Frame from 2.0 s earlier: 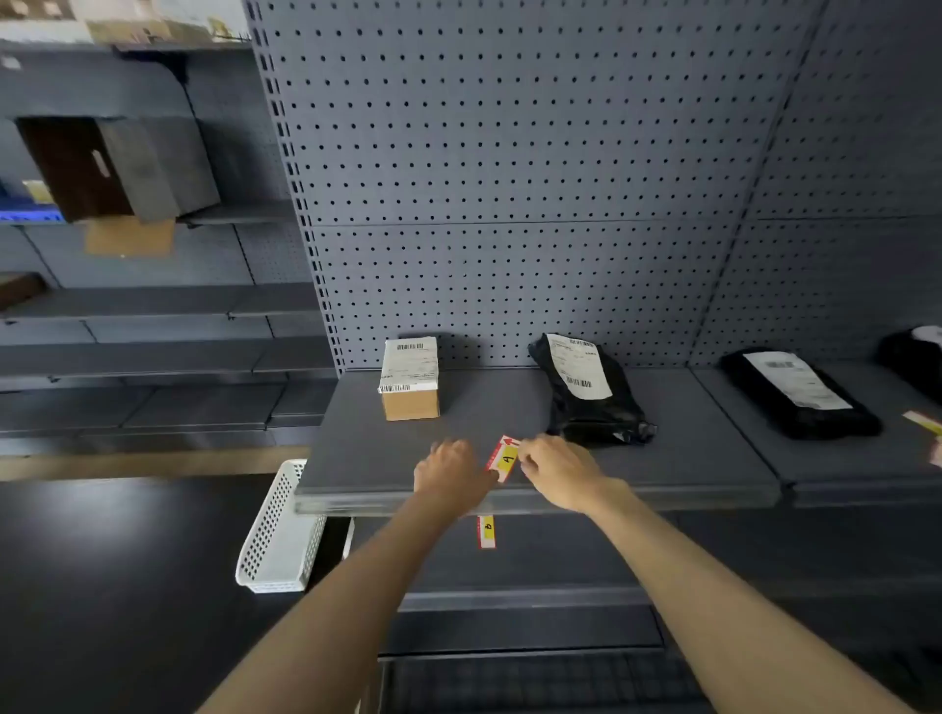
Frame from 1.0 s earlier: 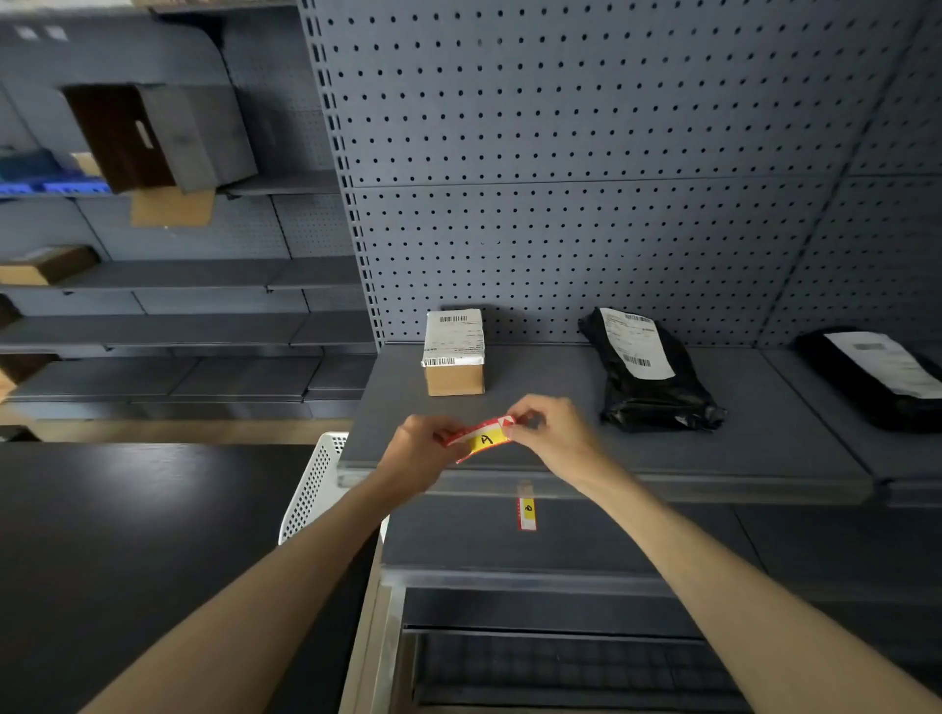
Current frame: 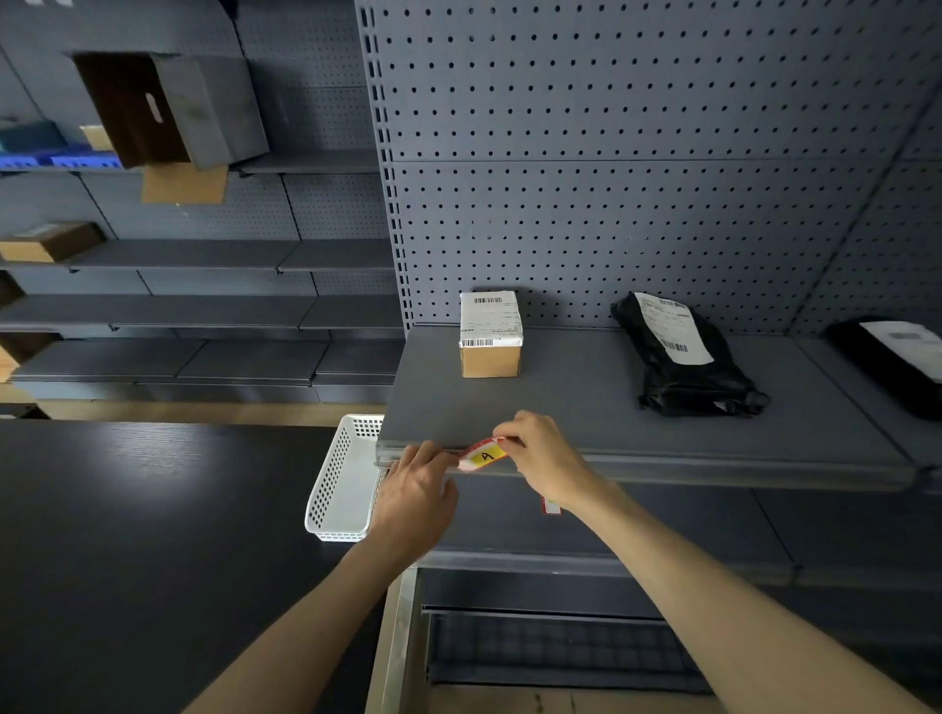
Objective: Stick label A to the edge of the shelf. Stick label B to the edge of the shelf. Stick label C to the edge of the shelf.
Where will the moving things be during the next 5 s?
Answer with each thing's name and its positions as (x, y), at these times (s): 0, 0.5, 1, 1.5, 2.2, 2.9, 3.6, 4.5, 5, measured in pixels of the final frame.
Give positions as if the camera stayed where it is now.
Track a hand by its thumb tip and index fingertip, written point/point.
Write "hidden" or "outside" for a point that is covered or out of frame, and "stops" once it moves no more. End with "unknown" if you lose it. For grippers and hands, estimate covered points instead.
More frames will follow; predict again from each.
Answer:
red and yellow label B: (552, 506) (552, 506) (552, 506) (552, 506) (633, 534) (787, 470) (723, 465) (713, 460) (713, 460)
left hand: (446, 479)/(458, 460) (492, 497)/(485, 510) (568, 530)/(545, 529) (575, 500)/(540, 489) (615, 544)/(622, 541) (723, 486)/(722, 461) (696, 496)/(707, 461) outside/(918, 431) outside
right hand: (502, 436)/(494, 448) (555, 459)/(571, 479) (628, 536)/(637, 547) (598, 520)/(606, 521) (639, 547)/(639, 532) (810, 456)/(802, 456) (740, 450)/(728, 450) outside outside

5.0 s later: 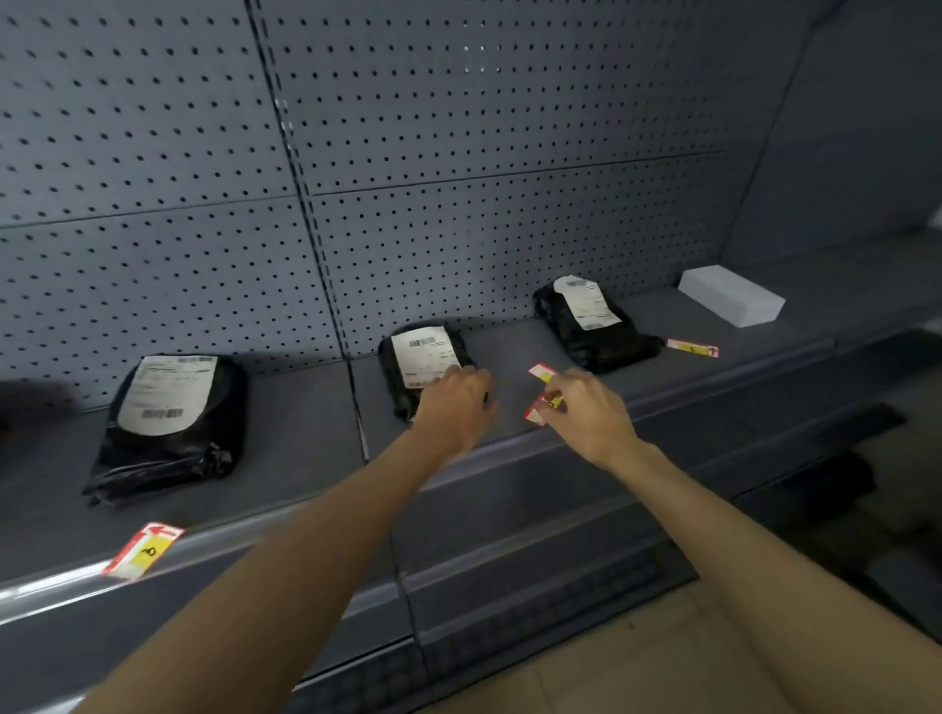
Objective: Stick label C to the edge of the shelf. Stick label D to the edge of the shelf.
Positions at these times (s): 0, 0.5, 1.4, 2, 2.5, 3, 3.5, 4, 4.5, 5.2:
red and yellow label C: (545, 374) (557, 378) (513, 357) (476, 435) (463, 444) (460, 447) (468, 448) (458, 453) stops
red and yellow label D: (542, 409) (542, 409) (542, 409) (542, 409) (542, 409) (542, 409) (542, 409) (550, 402) (545, 403) (675, 368)
left hand: (491, 395)/(483, 390) (544, 375)/(555, 358) (503, 363)/(498, 365) (444, 471)/(447, 455) (445, 475)/(447, 463) (441, 477)/(448, 466) (457, 455)/(456, 451) (558, 404)/(535, 390) (554, 408)/(532, 398) (673, 371)/(674, 367)
right hand: (537, 401)/(548, 400) (556, 362)/(578, 366) (529, 347)/(526, 347) (498, 418)/(494, 427) (481, 428)/(477, 434) (477, 428)/(472, 436) (488, 426)/(491, 418) (574, 389)/(578, 388) (568, 393)/(568, 379) (697, 356)/(696, 354)

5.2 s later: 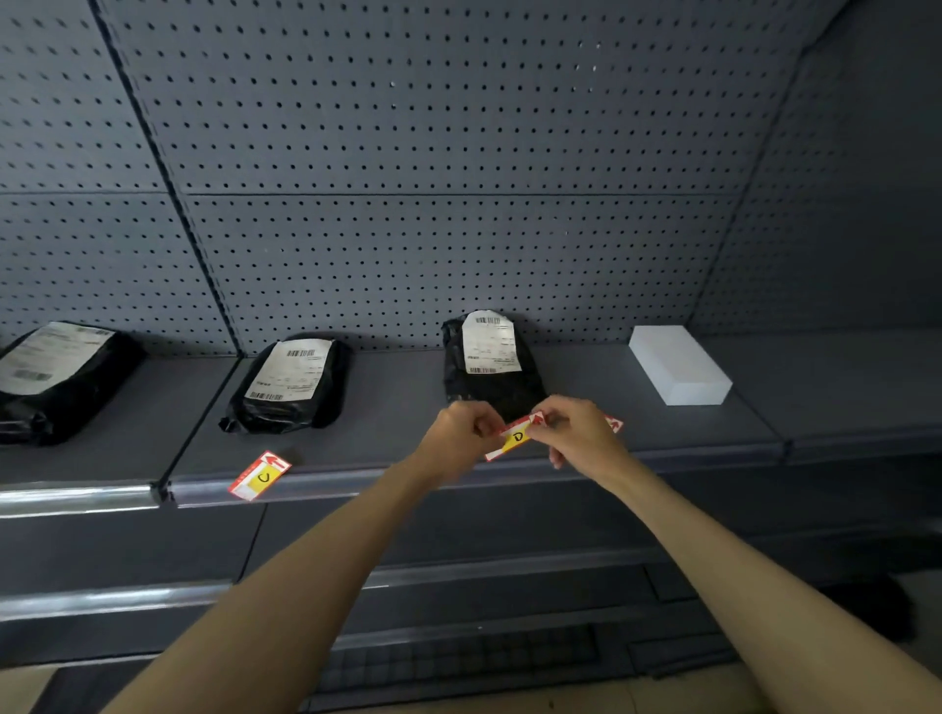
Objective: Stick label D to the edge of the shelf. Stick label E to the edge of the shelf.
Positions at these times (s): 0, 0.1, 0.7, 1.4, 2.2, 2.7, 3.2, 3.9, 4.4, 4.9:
red and yellow label D: (514, 437) (525, 443) (530, 445) (514, 460) (523, 457) stops
red and yellow label E: (614, 424) (614, 424) (614, 424) (614, 424) (586, 417) (582, 425) (632, 418) (701, 437) (687, 435) (681, 438)
left hand: (501, 441)/(502, 436) (513, 447)/(512, 445) (483, 471)/(486, 461) (485, 473)/(490, 461) (569, 407)/(572, 399) (597, 414)/(600, 399) (655, 409)/(655, 409) (712, 458)/(704, 444) (720, 476)/(706, 451) (719, 469)/(710, 446)
right hand: (529, 430)/(530, 427) (540, 436)/(541, 434) (549, 437)/(547, 441) (529, 446)/(524, 449) (605, 419)/(622, 413) (607, 430)/(617, 423) (679, 408)/(675, 407) (774, 429)/(767, 428) stops

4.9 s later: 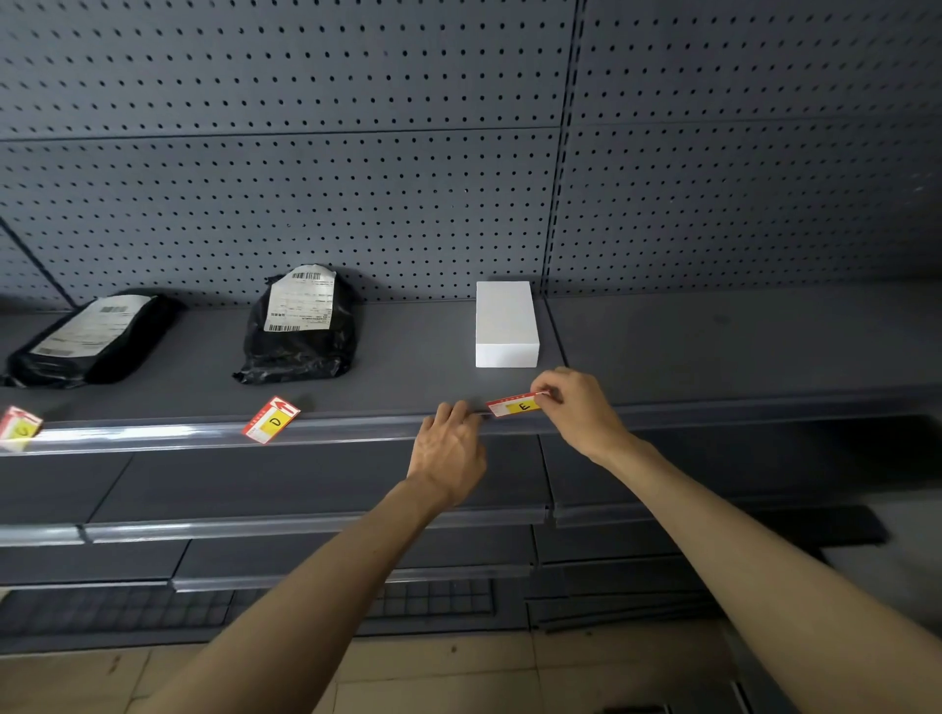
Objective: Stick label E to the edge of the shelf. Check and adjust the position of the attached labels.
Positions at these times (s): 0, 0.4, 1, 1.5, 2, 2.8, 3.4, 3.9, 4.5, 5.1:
left hand: (477, 437)/(483, 412) (475, 435)/(479, 414) (329, 390)/(319, 401) outside outside outside outside outside outside outside
right hand: (538, 395)/(533, 396) (525, 398)/(521, 403) (393, 386)/(418, 391) outside outside outside outside outside outside outside

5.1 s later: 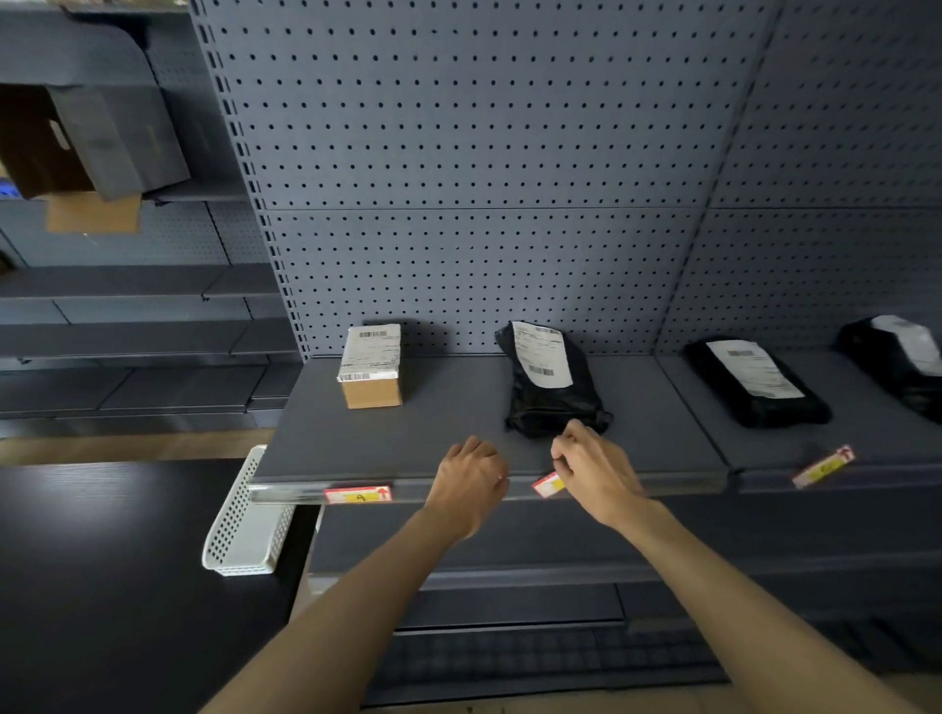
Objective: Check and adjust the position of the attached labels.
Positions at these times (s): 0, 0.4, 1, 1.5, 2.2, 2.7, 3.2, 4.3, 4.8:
left hand: (505, 467)/(500, 470) (543, 474)/(540, 477) (541, 481)/(547, 482) (626, 450)/(618, 452) (809, 463)/(792, 463) (794, 480)/(802, 483) (860, 444)/(843, 434) outside outside
right hand: (560, 453)/(559, 453) (593, 459)/(593, 462) (615, 481)/(607, 484) (727, 458)/(725, 465) (860, 455)/(851, 451) (858, 466)/(858, 473) (911, 460)/(903, 442) outside outside

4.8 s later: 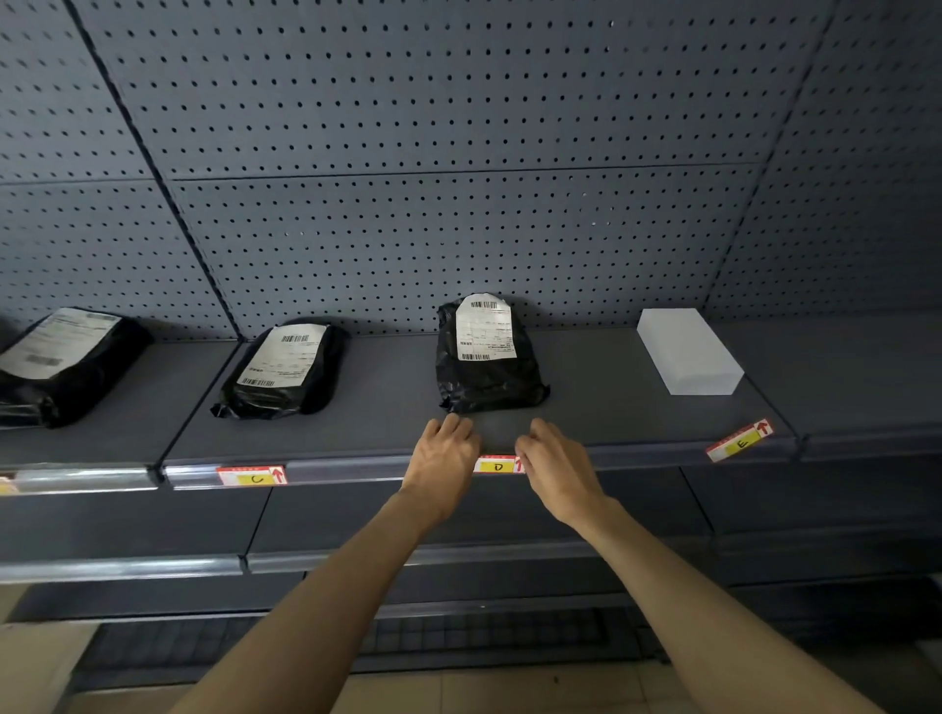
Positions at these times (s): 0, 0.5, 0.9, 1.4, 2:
red and yellow label E: (739, 440) (739, 440) (739, 440) (753, 445) (753, 454)
left hand: (451, 466)/(463, 455) (519, 428)/(510, 430) (658, 421)/(642, 422) (724, 445)/(714, 433) (716, 445)/(712, 440)
right hand: (529, 456)/(526, 456) (588, 433)/(596, 426) (729, 421)/(734, 419) (781, 432)/(773, 424) (780, 444)/(774, 440)

